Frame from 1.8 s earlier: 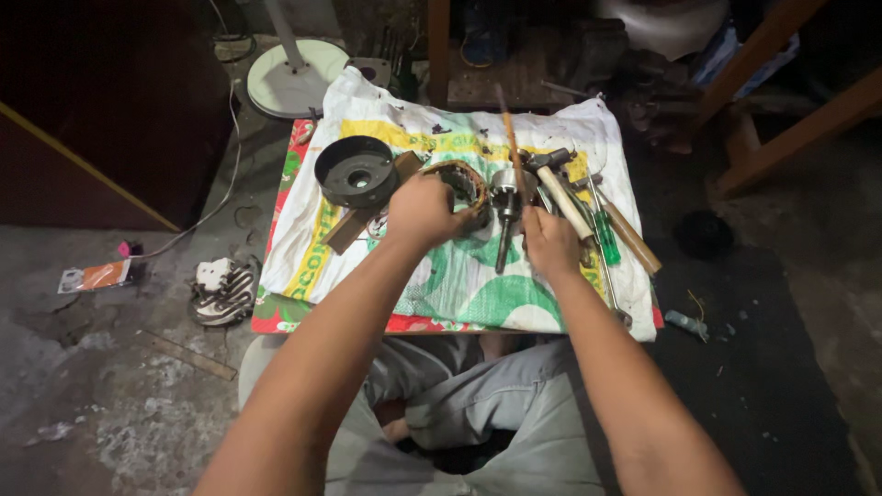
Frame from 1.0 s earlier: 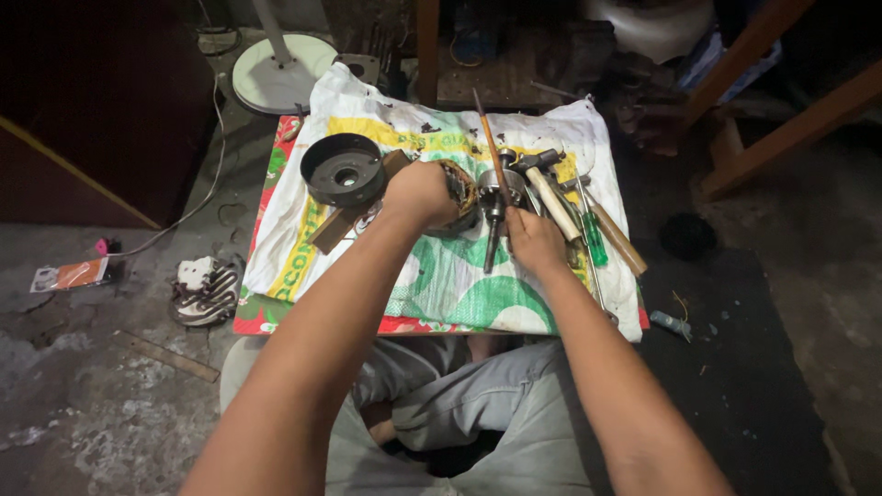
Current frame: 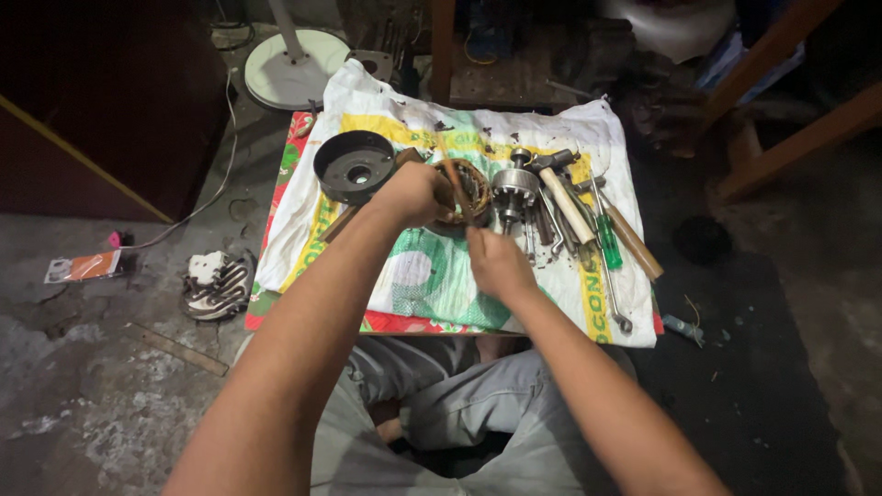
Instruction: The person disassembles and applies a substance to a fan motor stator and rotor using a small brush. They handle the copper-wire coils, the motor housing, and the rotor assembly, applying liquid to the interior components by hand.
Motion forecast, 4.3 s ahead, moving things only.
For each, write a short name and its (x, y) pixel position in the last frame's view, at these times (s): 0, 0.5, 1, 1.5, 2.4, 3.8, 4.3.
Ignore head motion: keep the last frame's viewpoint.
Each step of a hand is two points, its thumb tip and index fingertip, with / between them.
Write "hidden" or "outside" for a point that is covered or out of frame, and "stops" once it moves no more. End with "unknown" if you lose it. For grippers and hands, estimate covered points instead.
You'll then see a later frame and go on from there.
long orange-handled paintbrush: (458, 186) (463, 176) (521, 155) (510, 153) (476, 140) (530, 149) (556, 155)
left hand: (445, 220)/(446, 207) (444, 219)/(448, 209) (464, 208)/(448, 200) (440, 228)/(439, 213) (453, 216)/(452, 202) (474, 208)/(447, 205) (472, 213)/(457, 201)
right hand: (477, 224)/(478, 244) (470, 217)/(469, 238) (529, 204)/(526, 223) (521, 211)/(521, 224) (492, 205)/(492, 222) (530, 205)/(532, 218) (536, 216)/(528, 219)

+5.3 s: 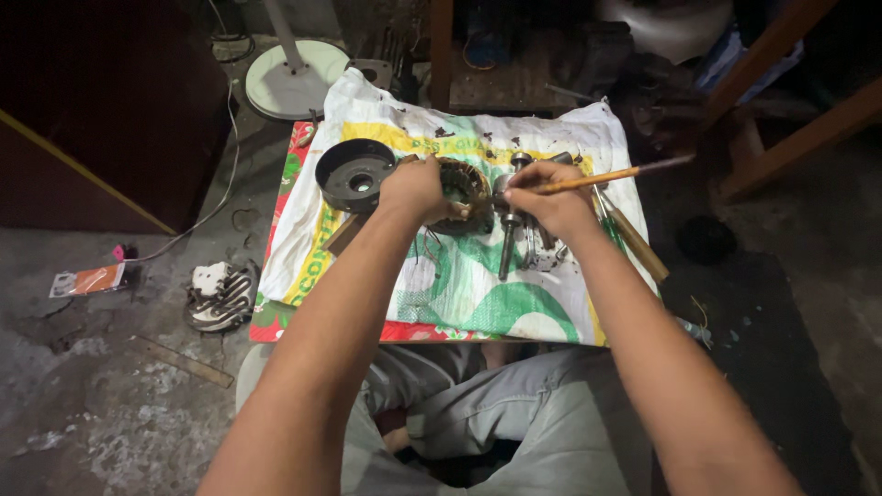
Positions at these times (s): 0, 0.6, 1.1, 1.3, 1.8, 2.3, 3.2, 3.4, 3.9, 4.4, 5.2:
long orange-handled paintbrush: (593, 179) (561, 143) (510, 105) (506, 99) (493, 117) (497, 72) (574, 116) (562, 126) (571, 132) (552, 125) (544, 118)
left hand: (463, 219)/(430, 170) (466, 219)/(428, 154) stops
right hand: (508, 195)/(512, 186) (493, 189)/(502, 184) (483, 153)/(481, 145) (483, 165)/(486, 156) (479, 153)/(478, 147) (480, 133)/(493, 128) (520, 119)/(518, 128) (510, 130)/(510, 140) (519, 125)/(519, 135) (494, 129)/(497, 138) (502, 134)/(509, 145)

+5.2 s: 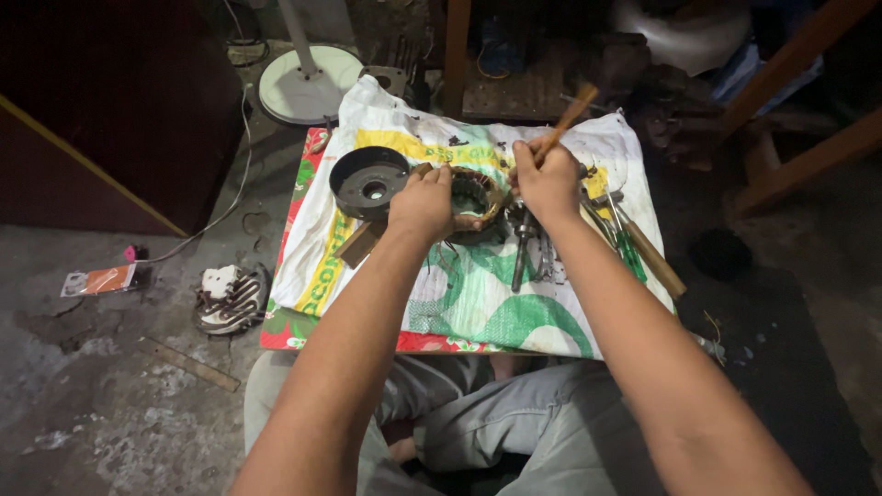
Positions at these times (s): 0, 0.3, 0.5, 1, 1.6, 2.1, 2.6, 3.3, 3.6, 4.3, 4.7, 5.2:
long orange-handled paintbrush: (558, 131) (577, 135) (591, 135) (587, 154) (541, 172) (563, 167) (562, 166) (558, 171) (533, 178) (478, 133) (449, 135) (495, 160)
left hand: (478, 231)/(442, 163) (478, 232)/(443, 164) (480, 230)/(445, 161) (480, 230)/(443, 163) (482, 230)/(445, 162) (494, 193)/(465, 187) (487, 192)/(467, 181) (488, 164)/(461, 151) (558, 222)/(529, 207) (473, 148)/(487, 135) (453, 160)/(458, 147) (489, 182)/(492, 157)
right hand: (516, 146)/(522, 157) (526, 144)/(524, 163) (542, 135)/(535, 150) (538, 157)/(541, 159) (543, 196)/(547, 184) (545, 213)/(549, 191) (542, 214)/(548, 190) (564, 217)/(549, 189) (553, 220)/(548, 202) (553, 212)/(543, 216) (551, 216)/(544, 219) (487, 172)/(495, 147)

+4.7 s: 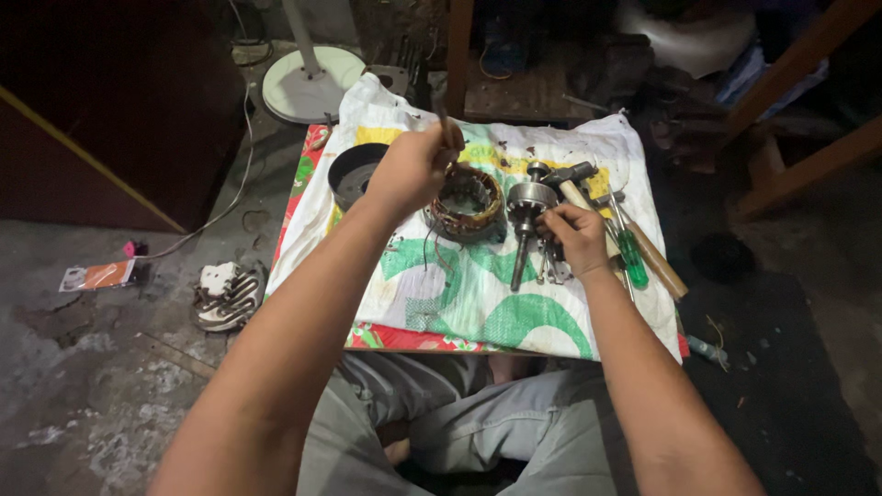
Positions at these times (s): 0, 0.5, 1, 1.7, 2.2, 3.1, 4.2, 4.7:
long orange-handled paintbrush: (446, 134) (493, 158) (527, 168) (508, 164) (501, 153) (507, 161) (570, 150) (537, 175)
left hand: (450, 158)/(456, 145) (487, 180)/(490, 155) (472, 236)/(440, 162) stops
right hand: (549, 216)/(543, 219) (484, 170)/(492, 146) (505, 166)/(502, 161) (490, 168)/(487, 161) (488, 158)/(485, 154) (502, 159)/(497, 155) (570, 146)/(588, 142) (542, 171)/(561, 172)

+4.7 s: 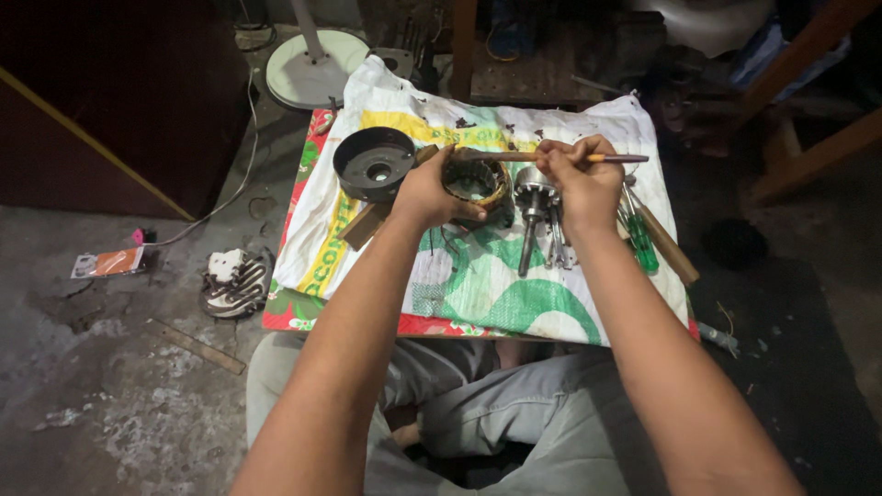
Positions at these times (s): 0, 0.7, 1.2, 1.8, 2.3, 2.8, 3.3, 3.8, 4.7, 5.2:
long orange-handled paintbrush: (549, 157) (549, 164) (549, 167) (555, 147) (536, 95) (465, 117) (459, 128) (607, 123) (603, 188) (603, 211)
left hand: (480, 222)/(446, 145) (480, 221)/(446, 144) (480, 220)/(445, 144) (481, 221)/(446, 144) (481, 222)/(447, 144) (480, 221)/(454, 148) (481, 223)/(454, 148) (483, 220)/(449, 143) (467, 224)/(456, 145) (483, 219)/(479, 203)
right hand: (554, 153)/(573, 153) (541, 167)/(559, 171) (539, 164)/(557, 164) (559, 133)/(577, 125) (524, 100)/(536, 82) (469, 135)/(462, 117) (472, 143)/(465, 129) (618, 102)/(632, 99) (599, 176)/(618, 171) (624, 205)/(637, 207)

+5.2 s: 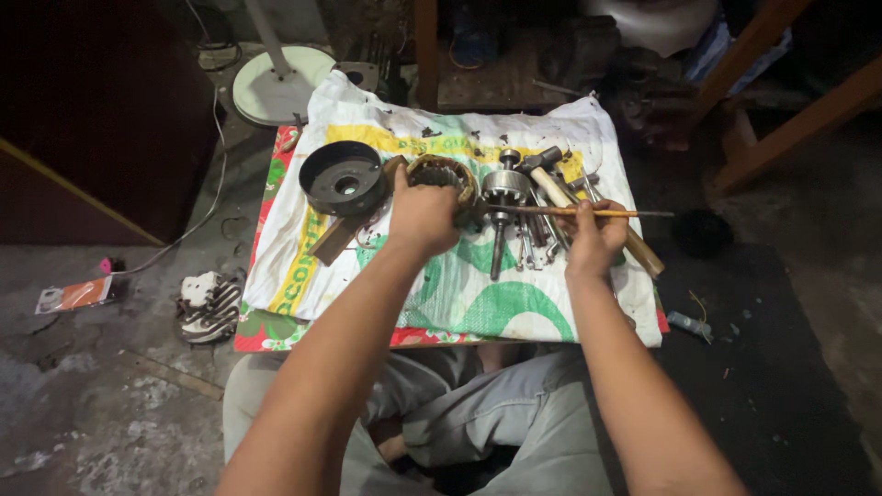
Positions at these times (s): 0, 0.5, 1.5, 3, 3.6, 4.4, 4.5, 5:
long orange-handled paintbrush: (565, 211) (584, 210) (547, 189) (529, 160) (524, 174) (529, 173) (540, 165) (534, 178)
left hand: (448, 227)/(443, 211) (448, 166)/(443, 183) (442, 156)/(437, 152) (419, 153)/(419, 150) stops
right hand: (584, 203)/(596, 204) (606, 205)/(613, 205) (538, 195)/(551, 201) (510, 163)/(525, 167) (514, 170)/(525, 173) (517, 169)/(534, 172) (528, 158)/(544, 159) (526, 167)/(542, 163)

